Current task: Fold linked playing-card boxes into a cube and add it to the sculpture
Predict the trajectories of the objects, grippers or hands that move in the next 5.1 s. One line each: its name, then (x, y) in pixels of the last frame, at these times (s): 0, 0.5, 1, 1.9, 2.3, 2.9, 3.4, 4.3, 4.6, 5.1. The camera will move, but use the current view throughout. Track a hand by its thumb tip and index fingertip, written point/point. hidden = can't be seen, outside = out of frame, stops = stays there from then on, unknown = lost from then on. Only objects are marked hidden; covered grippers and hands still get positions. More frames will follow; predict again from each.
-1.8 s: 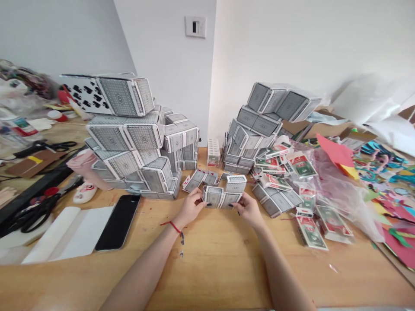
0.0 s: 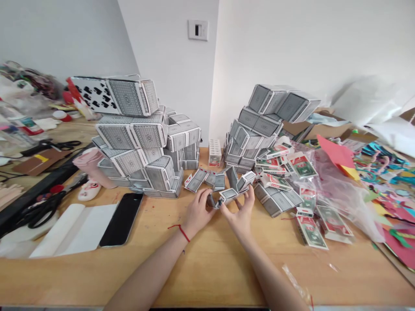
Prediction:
linked grey playing-card box assembly: (230, 192) (231, 192) (229, 192) (226, 186) (225, 183) (221, 183) (221, 183) (216, 188) (213, 190) (212, 191)
left hand: (215, 206)/(212, 191) (216, 206)/(211, 191) (216, 205)/(209, 191) (212, 206)/(217, 191) (216, 204)/(208, 185) (213, 202)/(208, 185) (214, 204)/(209, 185) (208, 197)/(205, 186) stops
right hand: (222, 204)/(249, 187) (224, 204)/(250, 188) (222, 205)/(248, 187) (218, 203)/(244, 184) (218, 204)/(245, 185) (216, 206)/(239, 183) (220, 205)/(236, 185) (221, 204)/(228, 186) (220, 205)/(222, 188) (219, 205)/(222, 188)

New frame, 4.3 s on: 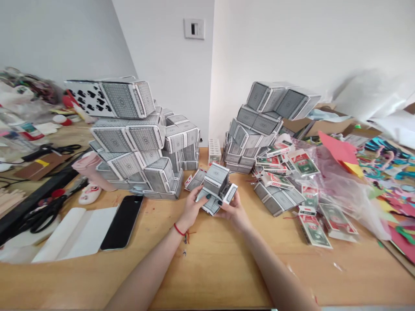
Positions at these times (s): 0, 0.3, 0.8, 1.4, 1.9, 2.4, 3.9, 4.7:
left hand: (208, 198)/(205, 187) (208, 199)/(208, 190) (207, 201)/(209, 188) (206, 197)/(206, 194) (206, 199)/(207, 192) (206, 198)/(209, 190) (206, 199)/(208, 191) (208, 201)/(211, 194)
right hand: (221, 204)/(228, 186) (220, 206)/(222, 188) (219, 206)/(222, 189) (219, 207)/(219, 193) stops

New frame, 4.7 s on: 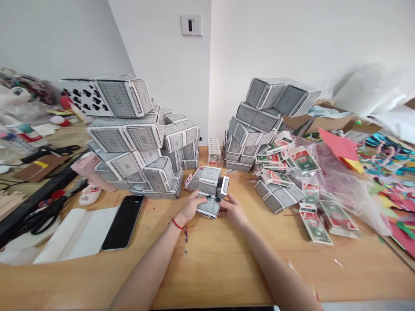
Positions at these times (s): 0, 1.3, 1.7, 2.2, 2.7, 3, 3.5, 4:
linked grey playing-card box assembly: (211, 191) (210, 189) (212, 186) (212, 185) (211, 184) (211, 184) (211, 182) (209, 189)
left hand: (209, 199)/(211, 192) (210, 197)/(211, 194) (207, 193)/(209, 189) (208, 193)/(208, 191) (204, 191)/(205, 186) (205, 191)/(206, 185) (206, 192)/(205, 185) (214, 199)/(207, 189)
right hand: (218, 201)/(217, 192) (219, 199)/(213, 197) (219, 198)/(213, 195) (217, 198)/(214, 194) (213, 204)/(213, 193) (213, 204)/(214, 193) (212, 206)/(218, 188) (218, 203)/(224, 188)

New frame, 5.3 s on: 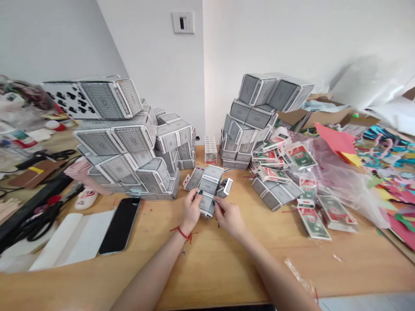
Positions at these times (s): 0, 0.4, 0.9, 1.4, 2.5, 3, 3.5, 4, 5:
right hand: (216, 205)/(211, 200) (215, 206)/(209, 200) (219, 203)/(218, 191) (213, 208)/(209, 198) (209, 218)/(210, 202) (209, 219)/(209, 201) (209, 220)/(208, 202) (207, 219)/(206, 202) (207, 215)/(208, 200)

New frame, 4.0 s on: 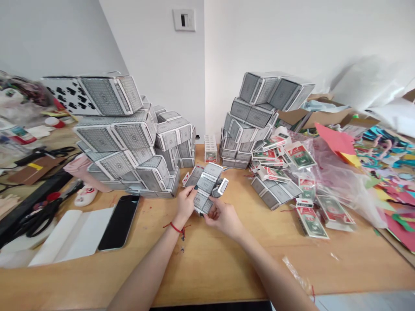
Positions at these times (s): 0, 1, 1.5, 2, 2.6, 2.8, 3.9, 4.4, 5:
linked grey playing-card box assembly: (207, 187) (206, 186) (206, 186) (202, 184) (201, 184) (200, 184) (199, 185) (201, 184) (202, 183)
left hand: (197, 190)/(200, 191) (197, 188)/(198, 192) (197, 188)/(198, 192) (201, 193)/(200, 186) (201, 195)/(202, 189) (201, 195)/(203, 190) (201, 193)/(202, 188) (196, 190)/(194, 182) (198, 189)/(194, 182)
right hand: (206, 217)/(205, 200) (206, 213)/(207, 198) (206, 211)/(207, 198) (206, 208)/(214, 192) (205, 210)/(208, 190) (205, 211)/(208, 191) (209, 206)/(206, 192) stops

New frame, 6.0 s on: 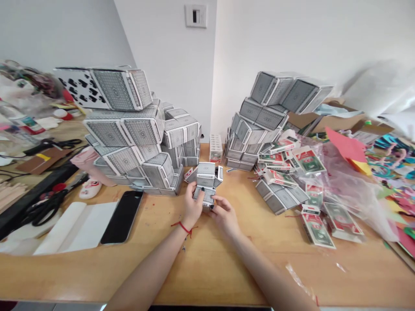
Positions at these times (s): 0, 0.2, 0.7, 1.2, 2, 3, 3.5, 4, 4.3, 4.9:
linked grey playing-card box assembly: (207, 183) (207, 183) (210, 187) (219, 184) (218, 183) (212, 184) (215, 186) stops
left hand: (204, 191)/(201, 184) (204, 191)/(201, 184) (197, 184)/(201, 182) (213, 198)/(209, 185) (210, 193)/(211, 185) (212, 198)/(206, 180) (219, 203)/(197, 178) (213, 201)/(196, 180) (212, 202)/(196, 180) (218, 199)/(203, 176)
right hand: (212, 206)/(213, 199) (212, 206)/(213, 199) (214, 201)/(215, 192) (219, 199)/(218, 188) (220, 196)/(222, 188) (222, 201)/(219, 195) (226, 200)/(223, 199) (227, 201)/(228, 202) (227, 202)/(229, 201) (229, 199)/(231, 180)

